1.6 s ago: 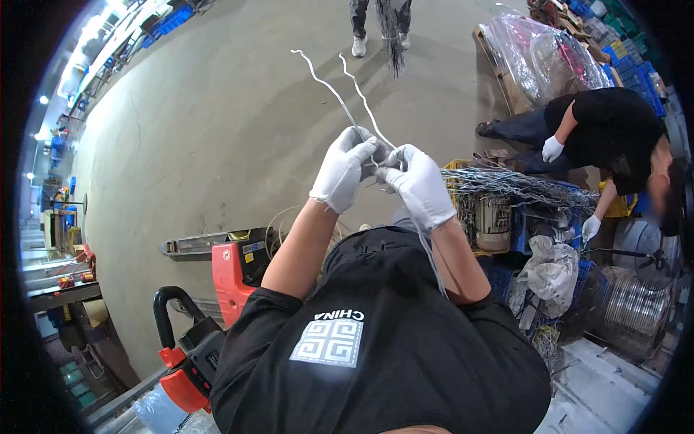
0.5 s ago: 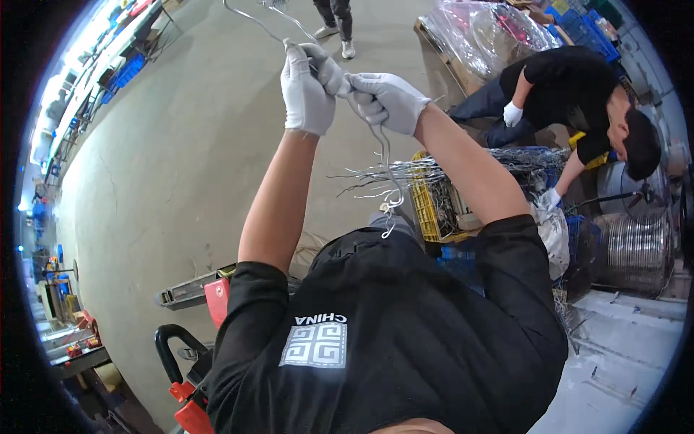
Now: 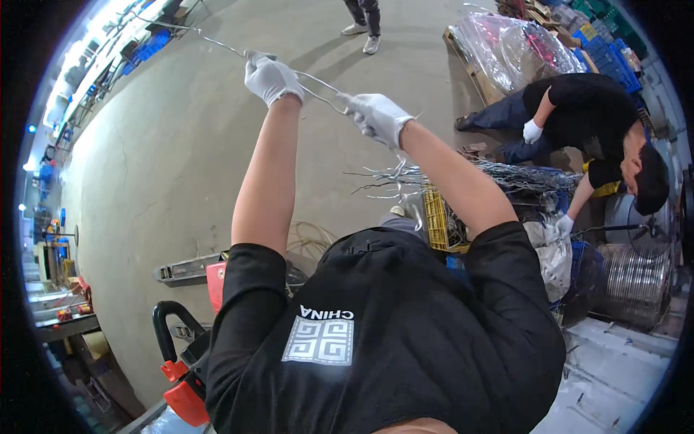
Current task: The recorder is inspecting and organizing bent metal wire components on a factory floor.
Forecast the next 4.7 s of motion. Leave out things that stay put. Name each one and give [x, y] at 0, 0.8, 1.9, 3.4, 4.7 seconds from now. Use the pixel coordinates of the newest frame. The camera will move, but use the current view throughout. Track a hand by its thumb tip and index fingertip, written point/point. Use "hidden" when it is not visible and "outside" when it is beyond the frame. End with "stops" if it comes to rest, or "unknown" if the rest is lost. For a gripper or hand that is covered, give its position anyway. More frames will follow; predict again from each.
long wavy metal wire: [314, 94] [335, 127] [333, 107] [260, 142] [298, 142]
thin bent metal wire: [317, 80] [341, 88] [411, 28] hidden [465, 234]
left hand: [245, 54]/[267, 58] [280, 77]/[302, 90] [328, 92]/[344, 102] [221, 126]/[230, 120] [321, 131]/[297, 125]
right hand: [350, 96]/[352, 108] [362, 114]/[368, 126] [372, 93]/[373, 116] [437, 115]/[417, 137] [445, 129]/[441, 143]

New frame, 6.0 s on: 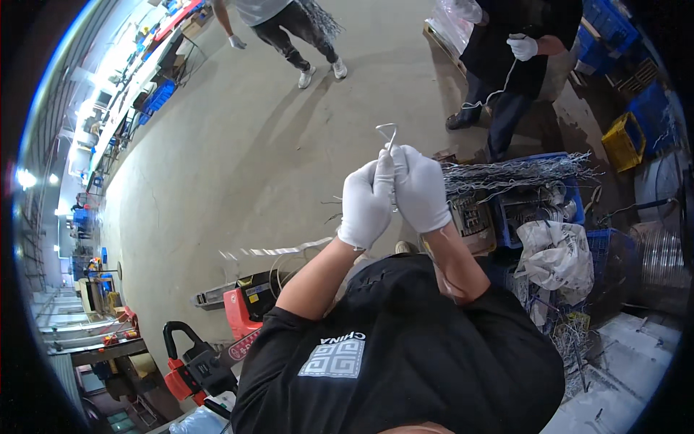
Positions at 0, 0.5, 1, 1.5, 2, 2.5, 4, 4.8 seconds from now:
long wavy metal wire: [327, 240] [308, 208] [316, 165] [262, 174] [231, 202] [252, 173] [249, 197] [258, 199]
left hand: [385, 158]/[388, 186] [356, 123]/[353, 164] [300, 104]/[295, 153] [264, 143]/[249, 174] [265, 194]/[240, 208] [261, 175]/[241, 181] [243, 199]/[225, 206] unknown
right hand: [398, 148]/[392, 165] [406, 135]/[405, 175] [347, 135]/[376, 175] [336, 113]/[372, 126] [359, 199]/[396, 201] [422, 198]/[442, 209] [557, 172]/[570, 179] [544, 214]/[542, 209]

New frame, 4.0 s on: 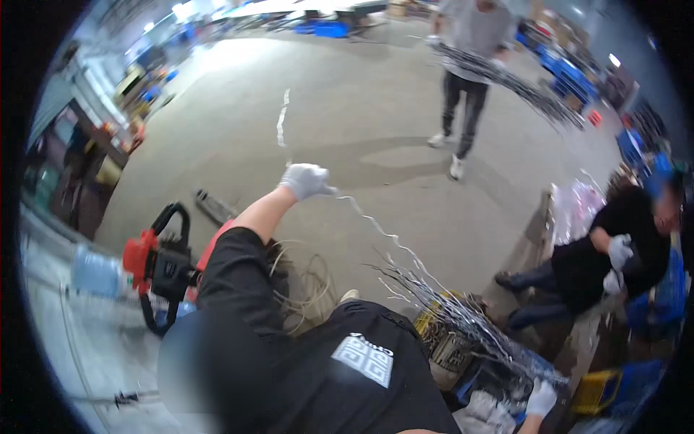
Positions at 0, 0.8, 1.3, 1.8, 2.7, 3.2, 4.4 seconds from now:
long wavy metal wire: [338, 195] [347, 207] [354, 216] [352, 195] [349, 134] [367, 153] [391, 210]
right hand: [537, 380]/[541, 391] [502, 399]/[503, 394] [458, 351]/[464, 353] [437, 276]/[443, 296] [435, 213]/[444, 242] [462, 260]/[467, 288] [464, 312]/[472, 337]

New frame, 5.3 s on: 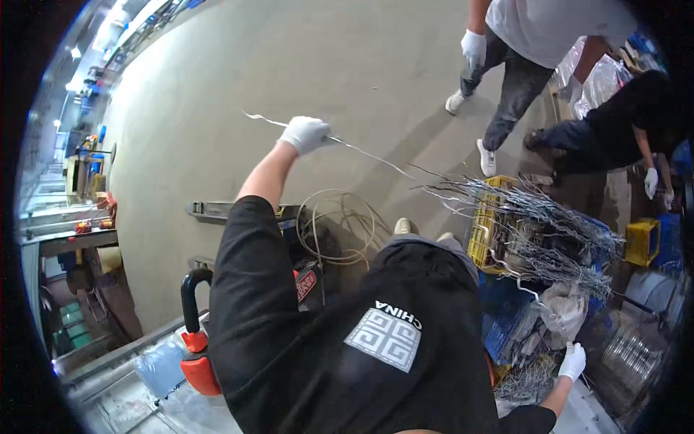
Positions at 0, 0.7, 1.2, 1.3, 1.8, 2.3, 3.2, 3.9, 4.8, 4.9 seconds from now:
long wavy metal wire: [412, 178] [526, 199] [552, 207] [554, 206] hidden hidden hidden hidden hidden hidden
thin bent metal wire: [586, 381] [642, 259] [636, 243] [634, 241] hidden hidden hidden hidden hidden hidden
left hand: [326, 139]/[317, 136] [404, 172]/[385, 174] [478, 199]/[463, 197] [489, 199]/[474, 197] [505, 195]/[489, 190] [513, 171]/[504, 164] [478, 182]/[471, 180] [476, 195]/[476, 189] [424, 206]/[420, 203] [419, 209]/[417, 208]
right hand: [571, 343]/[574, 350] [610, 244]/[599, 220] [599, 223]/[595, 215] [599, 222]/[595, 216] [518, 253]/[509, 250] [460, 301]/[449, 303] [387, 344]/[382, 333] [395, 326]/[385, 319] [343, 309]/[335, 301] [346, 317]/[339, 310]

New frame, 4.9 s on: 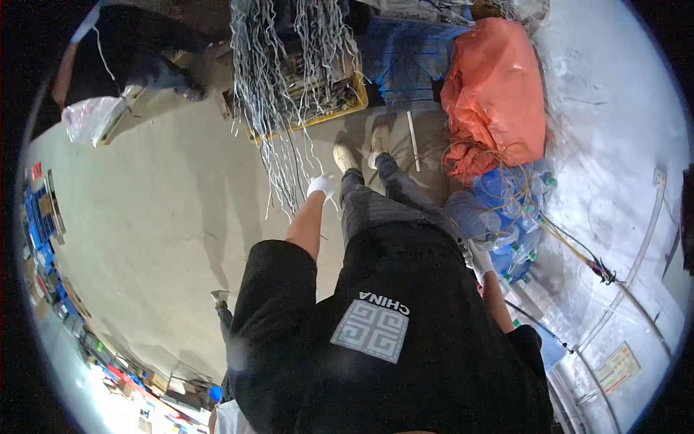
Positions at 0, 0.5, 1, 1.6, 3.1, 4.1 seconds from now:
left hand: [336, 182]/[335, 179] [339, 169]/[331, 170] [343, 157]/[335, 162] [318, 172]/[327, 175] [278, 179]/[276, 176] [291, 167]/[290, 171]
right hand: [471, 240]/[465, 245] [478, 233]/[476, 240] [487, 214]/[487, 224] [478, 206]/[475, 216] [444, 167]/[447, 181] [438, 213]/[431, 221]

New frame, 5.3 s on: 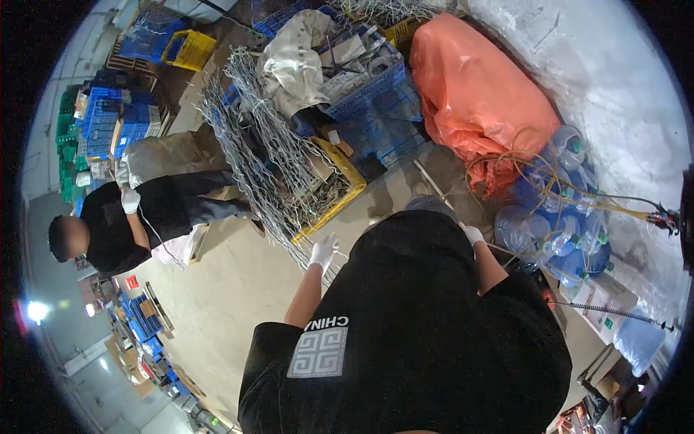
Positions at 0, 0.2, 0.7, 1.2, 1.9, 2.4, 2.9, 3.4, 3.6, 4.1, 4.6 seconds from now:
left hand: [331, 238]/[336, 239] [341, 239]/[343, 243] [317, 262]/[315, 261] [323, 184]/[322, 191] [331, 187]/[327, 196] [328, 212]/[332, 219] [329, 245]/[336, 250] [357, 258]/[369, 262] [354, 247]/[366, 249] [379, 257]/[389, 260] [356, 224]/[365, 229]
right hand: [455, 219]/[454, 228] [471, 217]/[469, 226] [467, 261]/[462, 272] [391, 293]/[385, 292] [405, 292]/[403, 296] [440, 269]/[444, 271] [453, 182]/[454, 194] [440, 147]/[447, 154] [448, 137]/[453, 151] [420, 120]/[429, 129] [412, 96]/[422, 107]

